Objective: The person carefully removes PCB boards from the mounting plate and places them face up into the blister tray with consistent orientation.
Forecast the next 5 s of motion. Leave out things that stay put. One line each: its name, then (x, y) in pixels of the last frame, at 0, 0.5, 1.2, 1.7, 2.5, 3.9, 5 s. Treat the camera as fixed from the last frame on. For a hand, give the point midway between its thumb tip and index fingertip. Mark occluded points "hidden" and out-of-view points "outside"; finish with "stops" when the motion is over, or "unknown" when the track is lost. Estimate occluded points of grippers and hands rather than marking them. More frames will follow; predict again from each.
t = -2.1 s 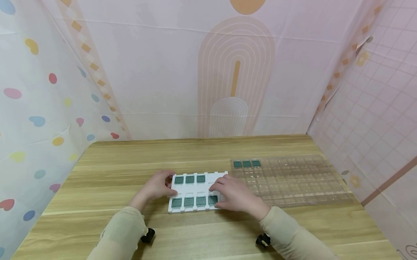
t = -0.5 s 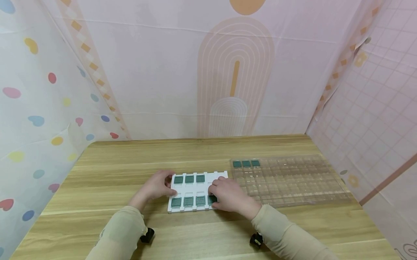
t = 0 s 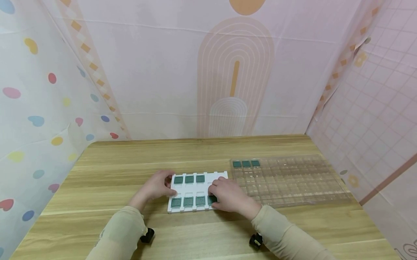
small green circuit board: (212, 199) (212, 199) (212, 198) (217, 193) (232, 173) (240, 170) (239, 171)
right hand: (202, 199) (202, 199) (202, 198) (207, 193) (221, 175) (229, 170) (228, 171)

